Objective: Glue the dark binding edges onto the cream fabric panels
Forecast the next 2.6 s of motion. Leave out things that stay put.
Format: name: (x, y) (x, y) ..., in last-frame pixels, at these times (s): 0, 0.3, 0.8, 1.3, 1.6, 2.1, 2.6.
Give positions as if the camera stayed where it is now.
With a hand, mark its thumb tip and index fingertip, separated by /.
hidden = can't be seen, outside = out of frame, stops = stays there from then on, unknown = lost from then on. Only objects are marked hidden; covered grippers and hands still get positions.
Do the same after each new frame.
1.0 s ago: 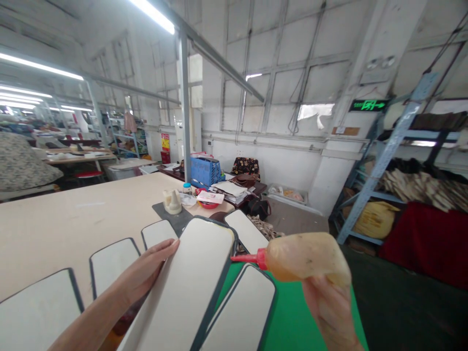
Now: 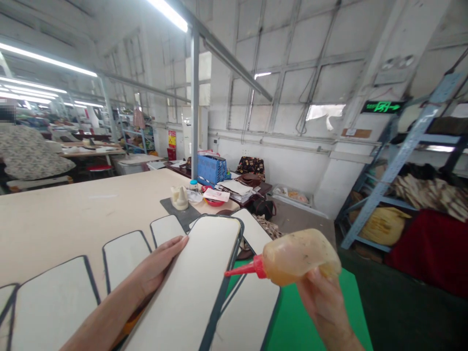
glue squeeze bottle with red nozzle: (296, 257) (295, 266) (301, 279) (306, 290) (309, 300) (307, 297) (303, 288)
cream fabric panel with dark binding: (190, 288) (188, 292) (188, 296) (192, 294) (191, 291) (191, 282) (190, 271)
left hand: (195, 242)/(193, 242) (195, 238)/(193, 239) (198, 225)/(198, 228) (200, 217)/(202, 220) (197, 216)/(201, 219) (189, 214)/(196, 217) (183, 211)/(190, 211)
right hand: (308, 263)/(306, 241) (308, 273)/(307, 253) (313, 286)/(313, 249) (320, 299)/(315, 250) (324, 310)/(319, 263) (319, 307)/(308, 264) (316, 299)/(307, 259)

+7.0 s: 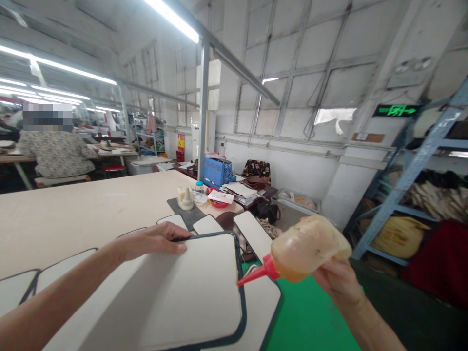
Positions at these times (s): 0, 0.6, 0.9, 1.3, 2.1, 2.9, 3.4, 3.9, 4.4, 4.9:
glue squeeze bottle with red nozzle: (306, 249) (308, 259) (308, 264) (312, 261) (306, 257) (288, 263) (277, 268) (271, 277) (272, 289) (271, 301)
cream fabric panel with dark binding: (162, 297) (156, 299) (152, 297) (158, 292) (186, 274) (182, 283) (173, 297) (175, 296) (179, 282) (180, 268)
left hand: (192, 249)/(200, 254) (185, 250)/(196, 255) (183, 248)/(196, 250) (181, 245)/(196, 242) (190, 244)/(200, 241) (189, 242)/(195, 247) (188, 241)/(191, 246) (190, 234)/(191, 240) (192, 225)/(190, 231) (188, 221)/(183, 227)
right hand: (320, 254)/(311, 220) (320, 266)/(312, 227) (317, 267)/(304, 230) (321, 270)/(321, 238) (314, 263)/(329, 247) (294, 269)/(306, 247) (285, 274)/(288, 253) (280, 282)/(289, 256) (277, 295)/(284, 264) (283, 292)/(274, 274)

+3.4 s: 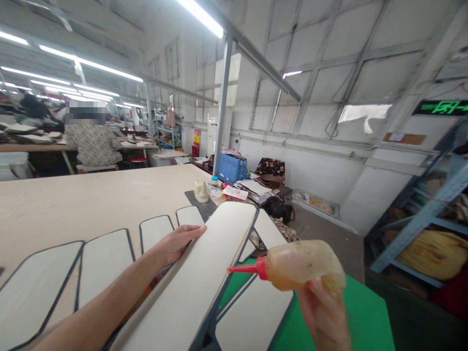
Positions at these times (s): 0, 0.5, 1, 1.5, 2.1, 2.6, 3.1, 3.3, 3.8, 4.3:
glue squeeze bottle with red nozzle: (301, 265) (295, 273) (294, 284) (294, 296) (284, 245) (288, 231) (288, 241) (278, 278) (324, 287) outside
cream fabric panel with dark binding: (197, 278) (197, 278) (200, 267) (200, 254) (224, 262) (230, 261) (229, 260) (236, 262) (269, 283) outside
left hand: (211, 230)/(212, 235) (213, 224)/(212, 229) (214, 216)/(211, 221) (210, 212)/(205, 217) (224, 232)/(225, 227) (230, 234)/(232, 229) (228, 235)/(231, 229) (232, 239)/(234, 230) (245, 265)/(241, 249) (260, 298)/(260, 296)
right hand: (311, 271)/(313, 252) (306, 278)/(314, 255) (300, 291)/(307, 262) (308, 289)/(297, 271) (291, 253)/(301, 237) (294, 240)/(302, 227) (292, 252)/(302, 237) (287, 284)/(295, 257) (326, 315)/(327, 281) outside

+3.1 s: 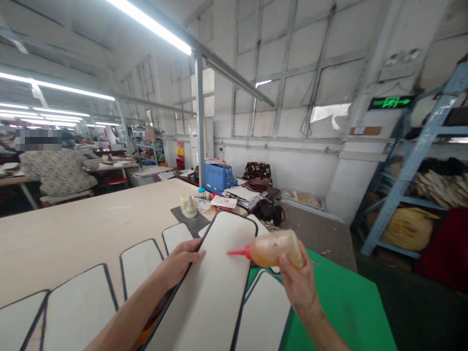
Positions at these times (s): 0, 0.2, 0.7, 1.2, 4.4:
glue squeeze bottle with red nozzle: (273, 249) (268, 290) (311, 291) outside outside
cream fabric panel with dark binding: (210, 285) (214, 286) (236, 295) outside outside
cream fabric panel with dark binding: (263, 314) (263, 314) (263, 314) (263, 314) (255, 335)
left hand: (212, 254)/(216, 245) (217, 257)/(221, 246) (235, 282)/(231, 264) (256, 314)/(256, 311) outside/(224, 325)
right hand: (278, 260)/(286, 241) (276, 295)/(283, 264) (316, 321)/(315, 283) outside outside

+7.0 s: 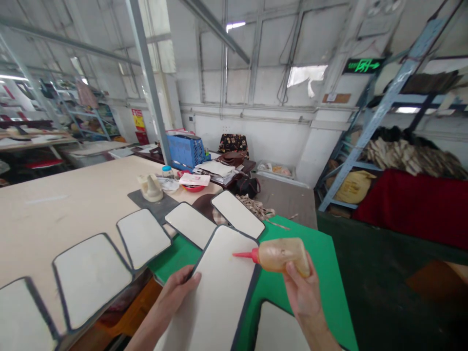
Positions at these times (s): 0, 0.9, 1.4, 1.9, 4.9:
glue squeeze bottle with red nozzle: (281, 256) (322, 234) (338, 270) (359, 285) (328, 289)
cream fabric panel with dark binding: (282, 331) (282, 331) (282, 331) (282, 331) (137, 310)
cream fabric panel with dark binding: (214, 292) outside outside outside outside
left hand: (204, 272)/(206, 276) (134, 317)/(167, 280) outside/(163, 320) outside/(172, 328) (93, 307)/(142, 268)
right hand: (288, 259)/(298, 246) (381, 248)/(317, 176) (406, 289)/(300, 189) (431, 288)/(318, 201) (351, 304)/(322, 231)

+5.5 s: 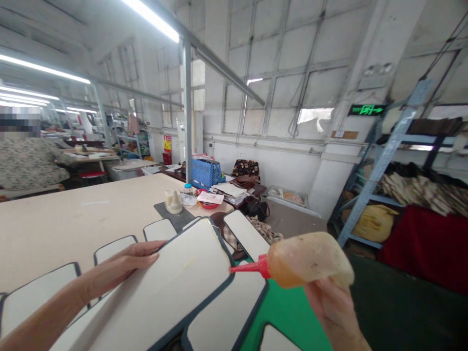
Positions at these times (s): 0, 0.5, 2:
glue squeeze bottle with red nozzle: (306, 260) (302, 252) (273, 262)
cream fabric panel with dark binding: (161, 291) (184, 277) (169, 310)
cream fabric panel with dark binding: (161, 291) (184, 277) (174, 308)
left hand: (164, 253)/(180, 242) (174, 255)/(182, 243) (172, 264)/(172, 253)
right hand: (314, 269)/(321, 244) (309, 259)/(320, 239) (282, 265)/(279, 251)

